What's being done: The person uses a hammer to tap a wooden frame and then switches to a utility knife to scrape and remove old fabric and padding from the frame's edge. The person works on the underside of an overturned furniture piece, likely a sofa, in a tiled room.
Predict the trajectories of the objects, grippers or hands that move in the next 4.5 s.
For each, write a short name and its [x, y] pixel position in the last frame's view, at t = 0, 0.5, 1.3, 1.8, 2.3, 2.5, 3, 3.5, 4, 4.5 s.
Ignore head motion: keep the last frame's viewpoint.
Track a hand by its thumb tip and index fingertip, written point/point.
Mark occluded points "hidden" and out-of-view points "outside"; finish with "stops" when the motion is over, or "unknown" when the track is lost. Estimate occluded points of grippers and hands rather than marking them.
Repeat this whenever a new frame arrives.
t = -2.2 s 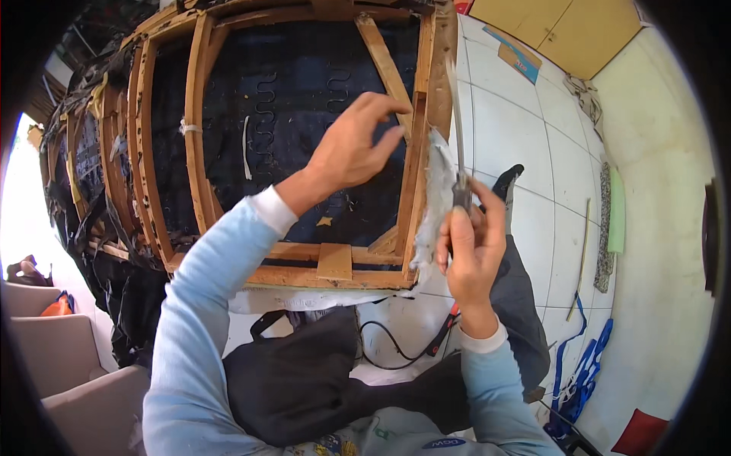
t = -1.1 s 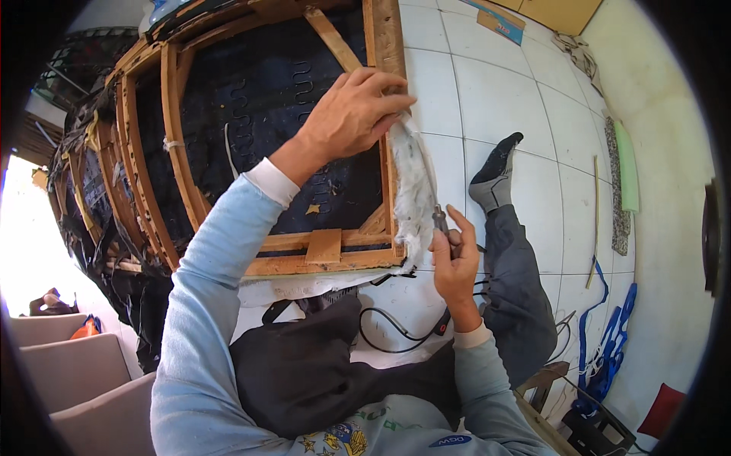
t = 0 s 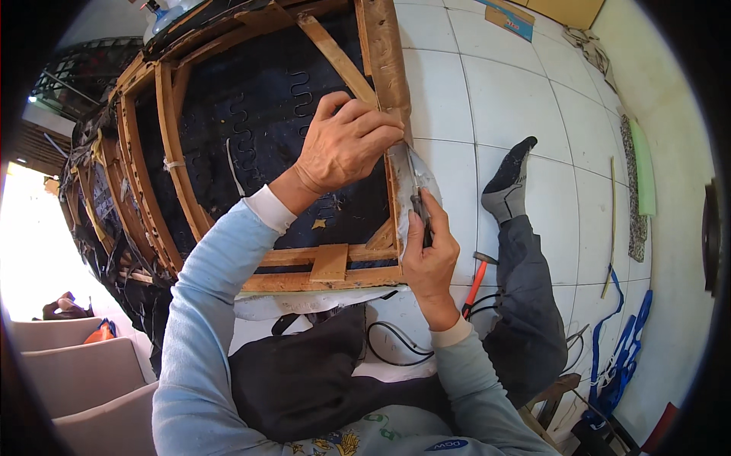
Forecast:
long screwdriver with dark handle: [416, 196] [412, 193] [426, 190] [437, 188] [418, 186] [417, 169] [435, 146] [416, 151] [436, 109] [463, 124]
brown upholstery cover with white padding: [409, 163] [403, 162] [405, 240] [396, 150] [405, 145] [404, 141] [409, 142] [399, 139] [403, 144] [417, 141]
left hand: [386, 142]/[396, 136] [384, 146]/[393, 139] [335, 107]/[330, 96] [383, 107]/[404, 85] [385, 109]/[399, 101] [384, 115]/[398, 106] [393, 118]/[405, 108] [392, 114]/[400, 105] [388, 106]/[400, 80] [395, 106]/[406, 94]
right hand: [414, 217]/[424, 192] [411, 212]/[419, 190] [408, 82]/[389, 89] [434, 216]/[442, 184] [414, 218]/[424, 191] [415, 198]/[424, 174] [438, 163]/[441, 140] [413, 164]/[423, 144] [444, 131]/[452, 115] [466, 139]/[464, 120]

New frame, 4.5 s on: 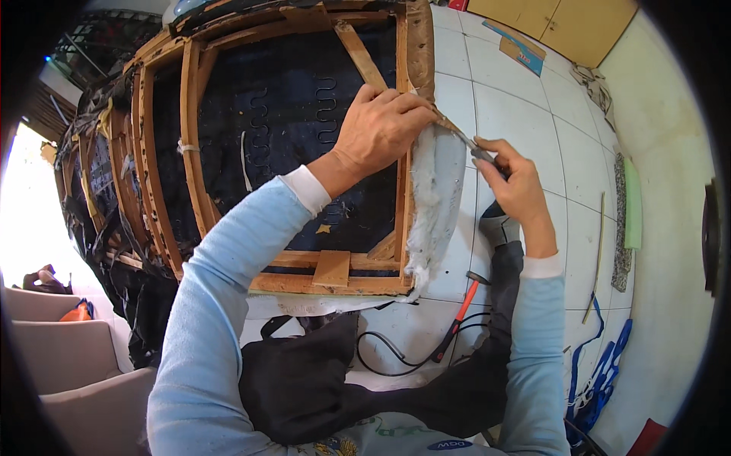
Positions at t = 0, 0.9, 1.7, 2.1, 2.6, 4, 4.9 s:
long screwdriver with dark handle: [476, 149] [441, 191] [431, 161] [467, 154] [432, 139] [436, 150] [448, 92]
brown upholstery cover with white padding: [436, 160] [425, 156] [421, 148] [435, 155] [422, 169] [423, 140] [436, 181]
left hand: [417, 124]/[430, 115] [410, 115]/[430, 95] [409, 116]/[426, 110] [420, 118]/[437, 114] [379, 97]/[383, 83] [414, 100]/[426, 94] [310, 28]/[309, 25]
right hand: [477, 163]/[477, 145] [430, 219]/[442, 189] [429, 177]/[438, 155] [470, 169]/[469, 144] [427, 135]/[416, 124] [434, 159]/[438, 139] [437, 61]/[412, 51]

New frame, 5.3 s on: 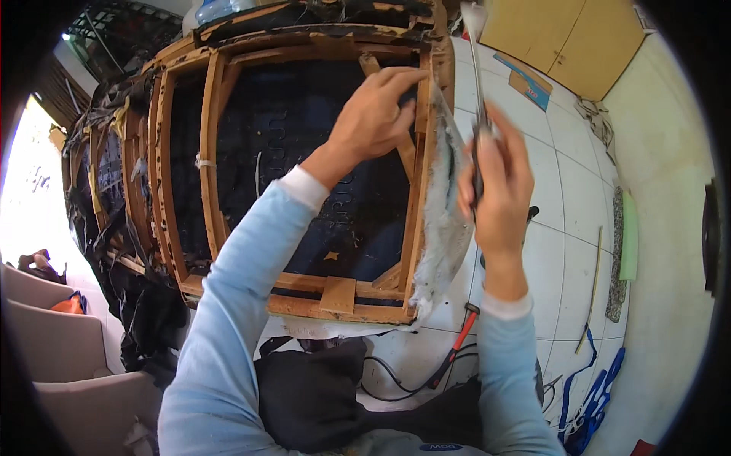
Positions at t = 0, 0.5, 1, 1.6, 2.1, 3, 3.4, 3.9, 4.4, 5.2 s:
long screwdriver with dark handle: [482, 114] [446, 189] [446, 163] [432, 160] [466, 157] [488, 124] [468, 136] [455, 168] [490, 213] [456, 158]
brown upholstery cover with white padding: [445, 182] [435, 183] [437, 173] [443, 145] [445, 179] [443, 178] [445, 184] [437, 177] [440, 182] [436, 173]
left hand: [408, 101]/[422, 74] [427, 99]/[436, 95] [424, 105]/[441, 101] [422, 107]/[439, 102] [432, 111]/[446, 105] [414, 122]/[407, 106] [414, 119]/[412, 108] [416, 80]/[405, 75] [432, 83]/[419, 80] [442, 73]/[433, 83]
right hand: [478, 135]/[472, 102] [443, 202]/[447, 177] [444, 176]/[445, 156] [438, 164]/[433, 146] [463, 162]/[463, 143] [495, 126]/[480, 119] [468, 105]/[451, 105] [446, 188]/[449, 162] [464, 231]/[480, 211] [450, 182]/[457, 155]

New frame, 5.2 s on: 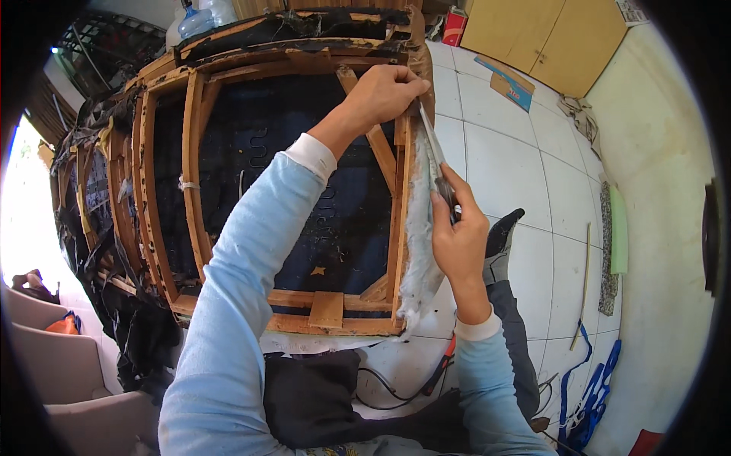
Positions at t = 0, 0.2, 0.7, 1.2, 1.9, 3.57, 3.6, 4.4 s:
long screwdriver with dark handle: [442, 171] [432, 172] [430, 153] [429, 146] [460, 129] [469, 114] [468, 116] outside
left hand: [427, 84]/[418, 95] [423, 83]/[410, 91] [424, 87]/[414, 104] [423, 92]/[412, 108] [451, 103]/[438, 111] [435, 150]/[389, 94] stops
right hand: [437, 196]/[443, 168] [431, 191]/[438, 164] [425, 168]/[435, 146] [424, 160]/[434, 140] [459, 139]/[458, 118] [473, 124]/[461, 118] [476, 122]/[464, 116] outside

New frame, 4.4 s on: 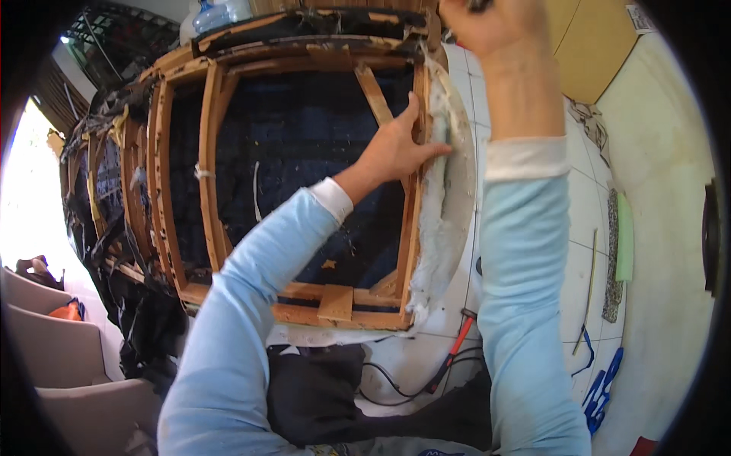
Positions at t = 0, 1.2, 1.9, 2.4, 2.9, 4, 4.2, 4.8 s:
long screwdriver with dark handle: [471, 7] [457, 158] [442, 161] [449, 148] [450, 132] [472, 36] [484, 103] [492, 82]
brown upholstery cover with white padding: [448, 188] [438, 189] [432, 188] [433, 183] [432, 185] [448, 182] stops
left hand: [447, 152]/[405, 95] [427, 78]/[441, 69] [430, 102]/[444, 96] [438, 104]/[451, 98] [438, 105]/[449, 100] [387, 46]/[357, 39] [382, 53]/[354, 40] [376, 52]/[357, 36]
right hand: outside [457, 175]/[462, 152] [442, 181]/[449, 156] [446, 167]/[454, 144] [447, 146]/[454, 124] [486, 46]/[471, 20] [484, 113]/[479, 94] [495, 91]/[496, 78]

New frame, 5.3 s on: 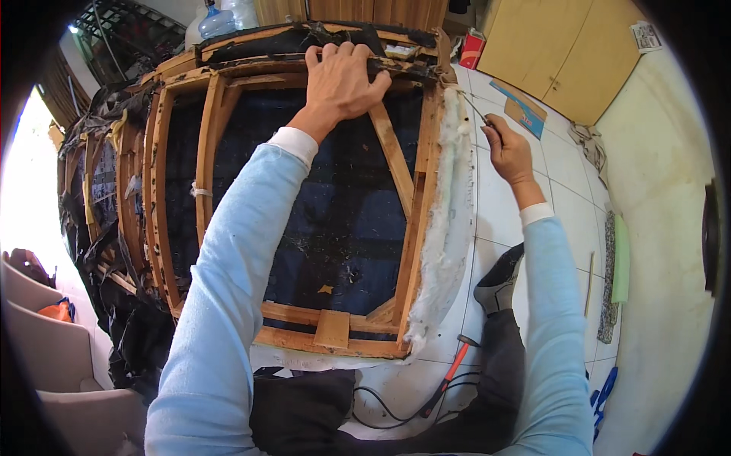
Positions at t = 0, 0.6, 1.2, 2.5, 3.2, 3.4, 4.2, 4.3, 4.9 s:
long screwdriver with dark handle: [485, 120] [506, 146] [527, 179] [458, 131] [477, 136] [470, 139] [487, 204] [462, 225] [461, 315]
left hand: [382, 71]/[363, 52] [387, 71]/[368, 55] [381, 76]/[366, 53] [379, 75]/[369, 52] [385, 72]/[367, 54] [380, 74]/[365, 54] [381, 74]/[372, 51] [371, 75]/[363, 52] [427, 97]/[417, 55]
right hand: [483, 126]/[486, 118] [456, 153]/[456, 147] [519, 197]/[527, 172] [449, 163]/[464, 133] [475, 155]/[478, 132] [468, 156]/[473, 134] [481, 201]/[479, 200] [461, 230]/[461, 226] [456, 338]/[470, 324]

